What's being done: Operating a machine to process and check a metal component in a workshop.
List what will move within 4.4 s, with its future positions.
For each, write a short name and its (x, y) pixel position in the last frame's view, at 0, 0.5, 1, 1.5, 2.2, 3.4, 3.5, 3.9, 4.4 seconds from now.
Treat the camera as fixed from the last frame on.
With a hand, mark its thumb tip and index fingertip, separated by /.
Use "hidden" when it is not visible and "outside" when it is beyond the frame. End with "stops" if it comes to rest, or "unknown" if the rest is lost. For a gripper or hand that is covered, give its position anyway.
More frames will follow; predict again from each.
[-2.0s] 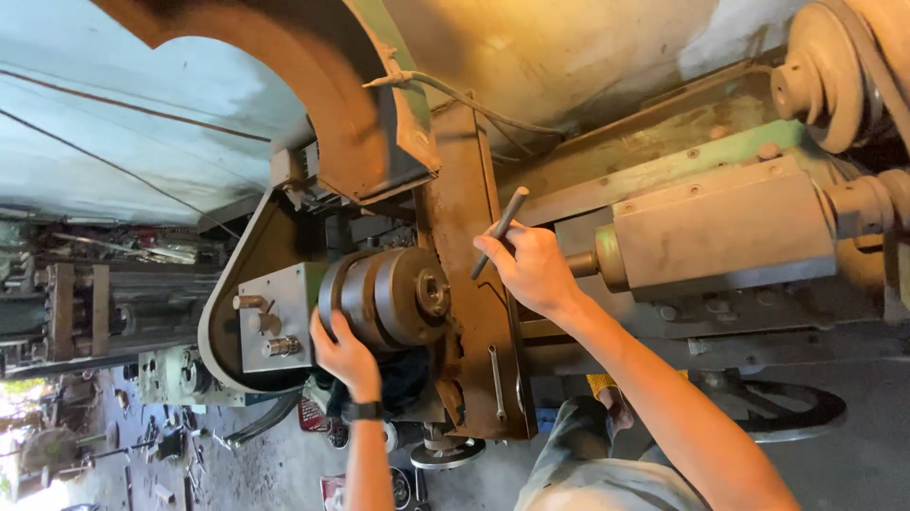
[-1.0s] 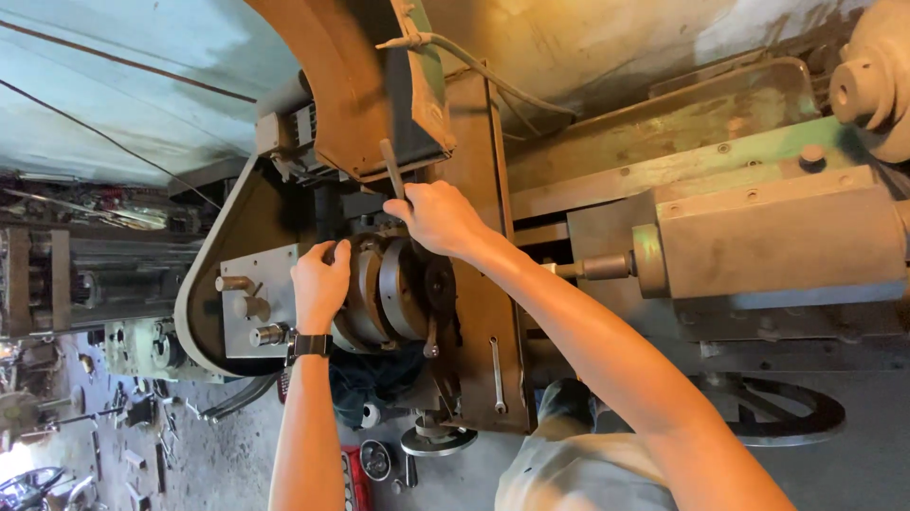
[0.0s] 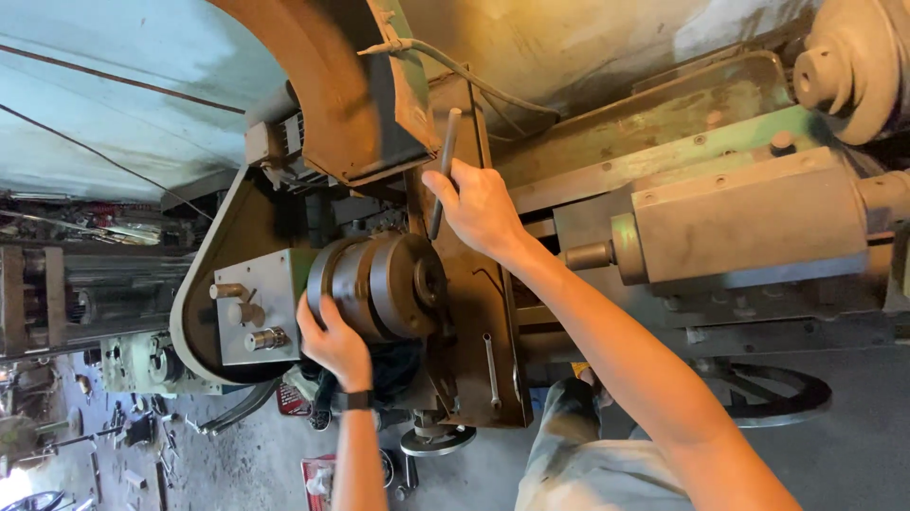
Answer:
metal chuck key: (445, 173) (466, 159) (398, 179) (380, 193) (428, 174) (487, 333) (485, 325) (503, 346) (503, 346)
round steel chuck: (377, 287) (380, 288) (382, 289) (379, 290) (375, 285) (360, 286) (355, 291) (374, 291) (374, 291)
large spoked handwheel: (754, 393) (754, 393) (754, 393) (754, 393) (754, 393) (754, 393) (754, 393) (754, 393) (718, 395)
left hand: (326, 296)/(307, 290) (334, 333)/(311, 318) (342, 239)/(334, 244) (339, 236)/(328, 246) (383, 357)/(368, 349) (317, 277)/(299, 267) (314, 284)/(292, 273) (514, 424)/(522, 402) (595, 436)/(600, 411)
right hand: (427, 167)/(457, 200) (453, 163)/(458, 173) (384, 184)/(418, 206) (371, 203)/(405, 221) (415, 181)/(427, 201) (480, 347)/(481, 348) (478, 355)/(478, 354) (617, 426)/(623, 420) (728, 432)/(748, 418)

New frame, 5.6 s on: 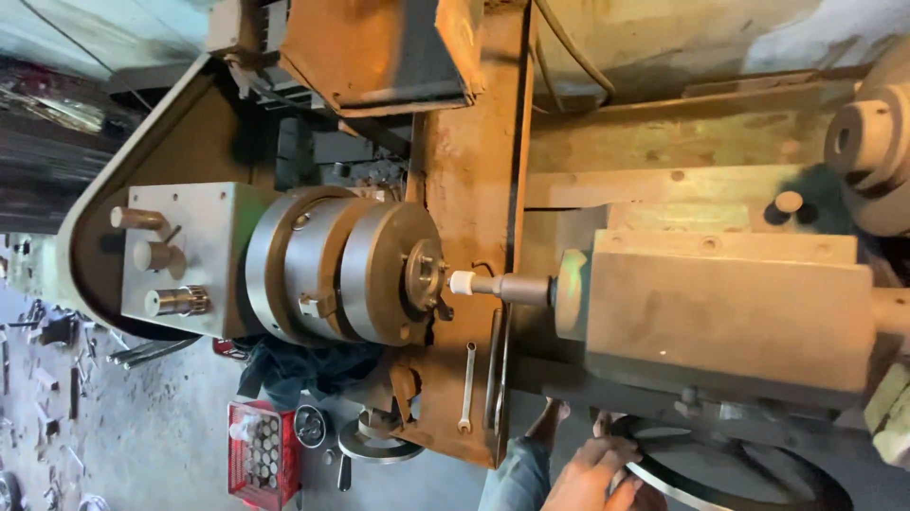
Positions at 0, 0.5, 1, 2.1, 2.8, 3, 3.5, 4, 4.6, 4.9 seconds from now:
large spoked handwheel: hidden hidden (742, 477) (742, 477) (742, 477) (742, 477) (742, 477) (742, 477) (742, 477) (753, 430)
small metal handwheel: (380, 441) (380, 441) (380, 441) (380, 441) (380, 441) (380, 441) (422, 424) (436, 422) (408, 437) (408, 437)
left hand: (637, 485)/(637, 461) (633, 500)/(643, 484) (456, 495)/(454, 477) (423, 456)/(428, 456) (345, 447)/(352, 437) (353, 430)/(359, 426) (415, 410)/(410, 409) (415, 404)/(421, 408) (367, 417)/(361, 404) outside/(619, 502)

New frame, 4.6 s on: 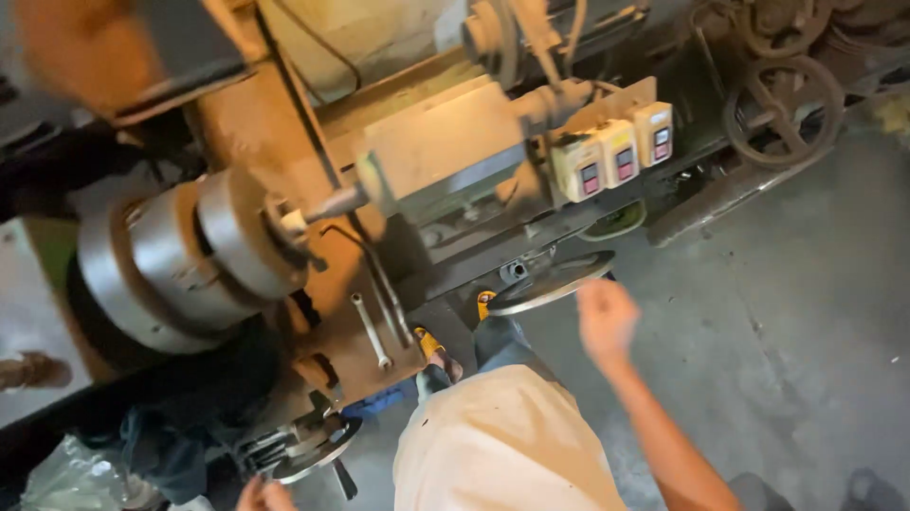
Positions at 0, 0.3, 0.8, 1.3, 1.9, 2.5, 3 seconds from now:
round steel chuck: (192, 258) (192, 258) (192, 258) (192, 258) (216, 259) (171, 295) (207, 267)
left hand: (276, 478)/(262, 473) (499, 359)/(494, 328) (552, 334)/(541, 317) (433, 343)/(431, 324) (126, 214)/(118, 229) (129, 286)/(85, 277) (227, 348)/(176, 347)
right hand: (582, 295)/(580, 290) (623, 277)/(625, 284) (623, 279)/(628, 286) (584, 327)/(595, 324) (371, 291)/(363, 275) (363, 303)/(366, 282) (356, 302)/(354, 289)

